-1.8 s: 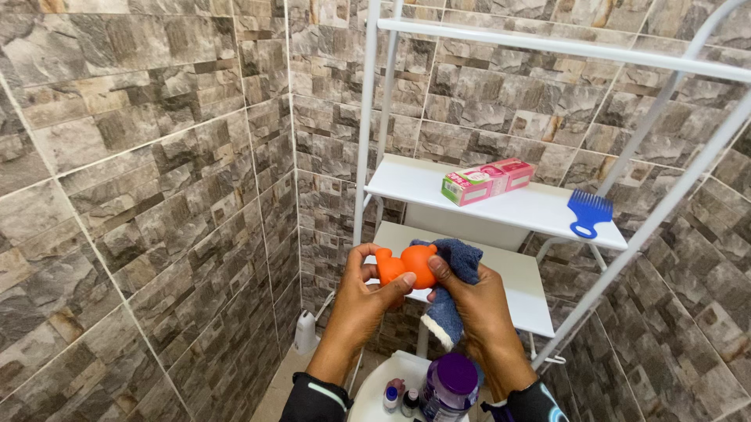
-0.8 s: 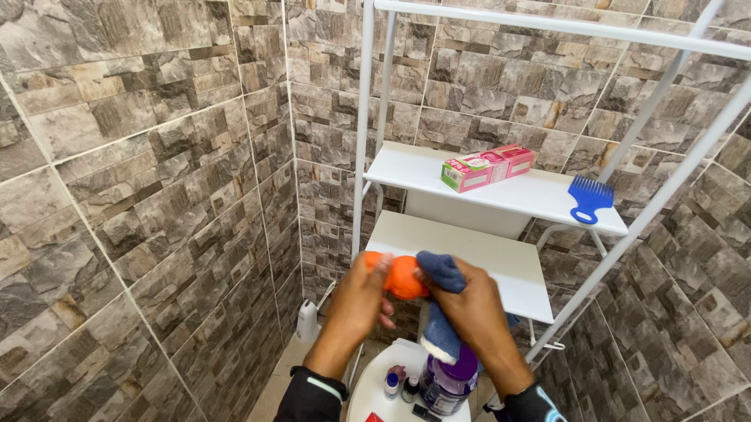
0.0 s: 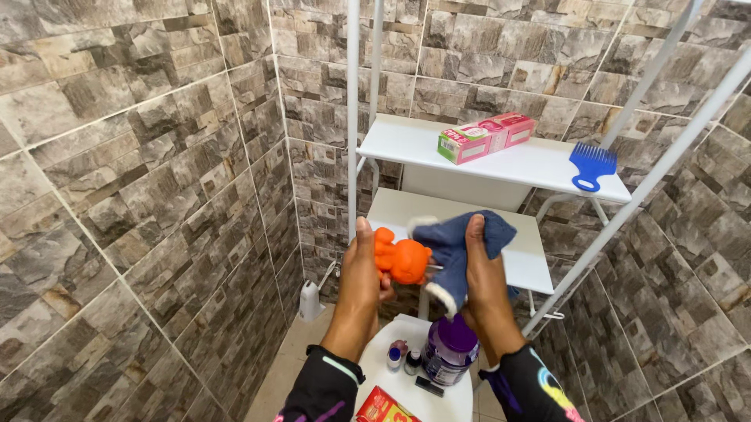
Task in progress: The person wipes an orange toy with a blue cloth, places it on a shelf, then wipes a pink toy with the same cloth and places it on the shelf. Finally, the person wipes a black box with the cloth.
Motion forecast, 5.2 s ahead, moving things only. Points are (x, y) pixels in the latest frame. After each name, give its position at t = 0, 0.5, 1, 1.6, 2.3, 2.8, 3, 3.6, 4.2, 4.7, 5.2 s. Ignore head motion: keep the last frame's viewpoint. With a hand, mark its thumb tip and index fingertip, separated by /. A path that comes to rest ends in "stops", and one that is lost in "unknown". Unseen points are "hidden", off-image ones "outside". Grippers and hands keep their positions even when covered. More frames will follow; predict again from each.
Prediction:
orange toy figure: (401, 259) (410, 274) (422, 260) (413, 250) (408, 264) (390, 259) (393, 255) (394, 280) (363, 269) (410, 279) (414, 268)
blue cloth: (455, 252) (457, 259) (457, 264) (447, 284) (432, 302) (432, 295) (430, 291) (438, 295) (444, 272) (444, 282) (436, 273)
left hand: (365, 227)/(392, 242) (384, 241)/(397, 261) (422, 265)/(411, 244) (437, 306)/(414, 211) (421, 302)/(409, 231) (406, 275)/(384, 235) (408, 271)/(383, 226) (409, 252)/(390, 256) (349, 245)/(352, 258) (402, 251)/(400, 258) (421, 262)/(412, 260)
right hand: (471, 221)/(447, 233) (465, 222)/(453, 237) (446, 250)/(438, 240) (430, 256)/(413, 260) (429, 256)/(412, 280) (405, 286)/(406, 273) (406, 276)/(406, 269) (413, 276)/(410, 271) (426, 258)/(416, 246) (447, 246)/(428, 253) (434, 236)/(414, 259)

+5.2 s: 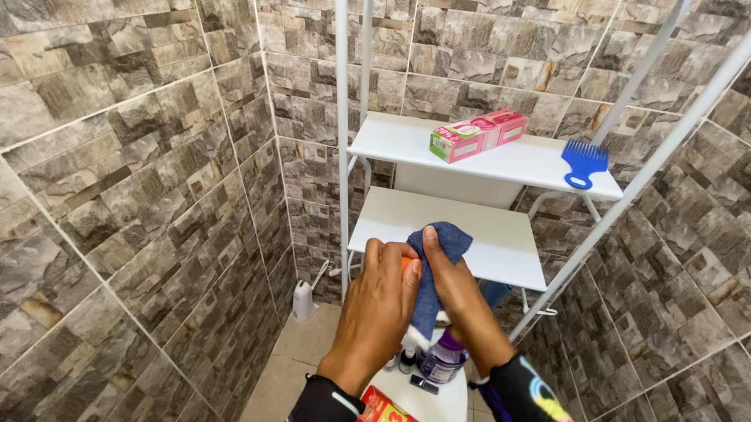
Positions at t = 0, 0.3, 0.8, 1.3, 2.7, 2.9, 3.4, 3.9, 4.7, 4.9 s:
orange toy figure: (410, 266) (418, 292) (410, 345) (383, 315) (390, 313) (410, 335) (396, 336) (364, 321) (354, 271) (359, 265)
blue cloth: (432, 270) (443, 281) (399, 270) (406, 278) (422, 265) (423, 269) (429, 271) (415, 314) (472, 249) (476, 248)
left hand: (416, 260)/(408, 258) (413, 267)/(412, 265) (424, 307)/(411, 312) (382, 274)/(386, 277) (393, 284)/(362, 234) (419, 304)/(399, 252) (398, 300)/(415, 316) (359, 286)/(384, 280) (339, 262)/(358, 264) (347, 254)/(363, 253)
right hand: (429, 232)/(410, 255) (424, 231)/(408, 273) (436, 239)/(411, 239) (415, 278)/(405, 263) (431, 274)/(430, 259) (420, 273)/(427, 250) (422, 266)/(438, 236) (408, 294)/(410, 276) (450, 278)/(453, 247) (471, 262)/(468, 256)

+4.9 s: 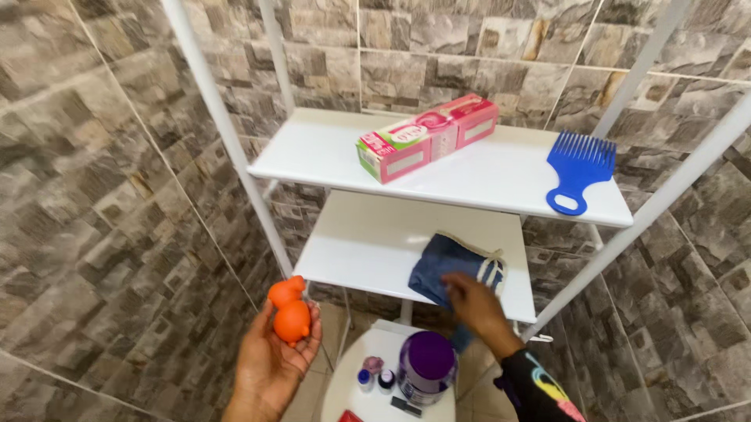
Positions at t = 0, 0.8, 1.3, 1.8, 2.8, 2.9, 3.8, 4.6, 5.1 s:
orange toy figure: (290, 311) (287, 316) (277, 324) (304, 334) (262, 373) (268, 373) (311, 357) (297, 402) (308, 399)
blue cloth: (455, 270) (437, 267) (448, 282) (275, 308) (327, 388) (328, 390) (333, 403) (300, 403) outside
left hand: (270, 298)/(299, 291) (267, 307)/(294, 299) (270, 307)/(286, 302) (321, 342)/(327, 321) (234, 375)/(249, 301) (245, 370)/(259, 322) (275, 325)/(301, 320) (277, 347)/(312, 364) (291, 387)/(290, 369)
right hand: (448, 289)/(446, 278) (425, 283)/(433, 277) (441, 281)/(448, 272) (291, 347)/(254, 295) (288, 376)/(302, 324) (297, 355)/(294, 326) (286, 369)/(301, 328) outside/(280, 368) (319, 360)/(319, 344)

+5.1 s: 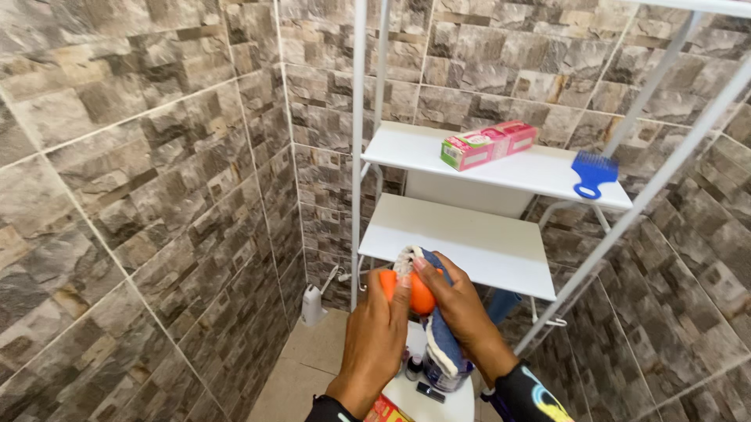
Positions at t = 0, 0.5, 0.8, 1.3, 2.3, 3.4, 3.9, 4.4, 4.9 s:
orange toy figure: (411, 291) (416, 311) (410, 307) (400, 301) (421, 246) (401, 283) (422, 278) (427, 277) (415, 292)
blue cloth: (437, 311) (445, 318) (390, 293) (459, 311) (444, 269) (429, 296) (445, 303) (451, 298) (445, 305)
left hand: (405, 277)/(394, 278) (383, 294)/(397, 312) (362, 278)/(383, 296) (368, 280)/(382, 294) (407, 243)/(398, 242) (383, 266)/(406, 278) (409, 272)/(401, 269) (411, 262)/(419, 267) (383, 266)/(411, 282)
right hand: (420, 265)/(410, 266) (423, 261)/(406, 282) (387, 312)/(392, 300) (452, 261)/(436, 265) (440, 215)/(435, 225) (421, 250)/(413, 238) (467, 237)/(431, 257) (437, 227)/(430, 239) (437, 234)/(427, 249)

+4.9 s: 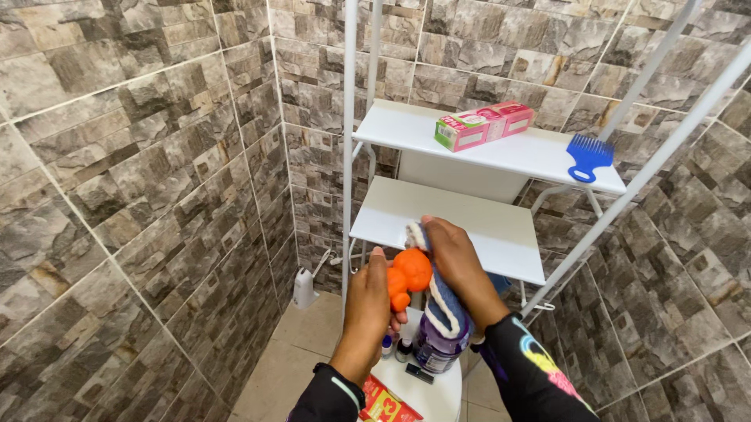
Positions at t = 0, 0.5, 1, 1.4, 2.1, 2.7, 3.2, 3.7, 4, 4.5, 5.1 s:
orange toy figure: (407, 277) (404, 284) (399, 282) (400, 249) (391, 264) (374, 251) (388, 254) (455, 140) (579, 29) outside outside
blue cloth: (438, 291) (436, 299) (434, 302) (420, 297) (434, 297) (418, 289) (418, 299) (500, 186) (648, 99) outside outside
left hand: (375, 250)/(404, 267) (378, 268)/(398, 286) (386, 270)/(413, 282) (380, 254)/(396, 243) (374, 248)/(371, 242) (377, 244)/(378, 238) (386, 244)/(394, 239) (429, 107)/(444, 121) outside/(554, 16) outside outside
right hand: (431, 218)/(421, 233) (419, 231)/(415, 243) (433, 237)/(413, 230) (435, 235)/(415, 223) (453, 232)/(416, 238) (403, 247)/(403, 211) (415, 239)/(414, 222) (521, 80)/(483, 108) outside outside outside

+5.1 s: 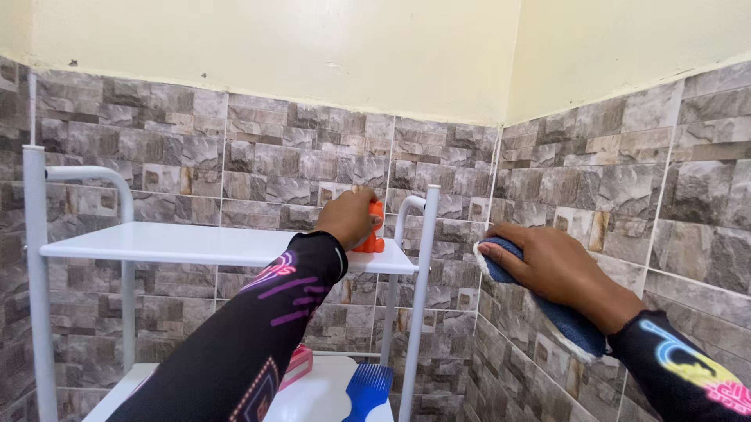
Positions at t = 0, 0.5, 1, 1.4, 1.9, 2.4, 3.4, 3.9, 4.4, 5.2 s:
orange toy figure: (372, 227) (388, 220) (393, 223) hidden hidden hidden hidden hidden hidden hidden
blue cloth: (547, 302) (538, 314) (504, 329) (251, 403) outside outside outside outside outside outside
left hand: (380, 222)/(374, 201) (387, 228)/(376, 183) (249, 286)/(246, 245) outside/(96, 412) outside outside outside outside outside outside
right hand: (482, 247)/(487, 241) (482, 260)/(485, 253) (443, 301)/(452, 241) (228, 364)/(258, 323) outside outside outside outside outside outside

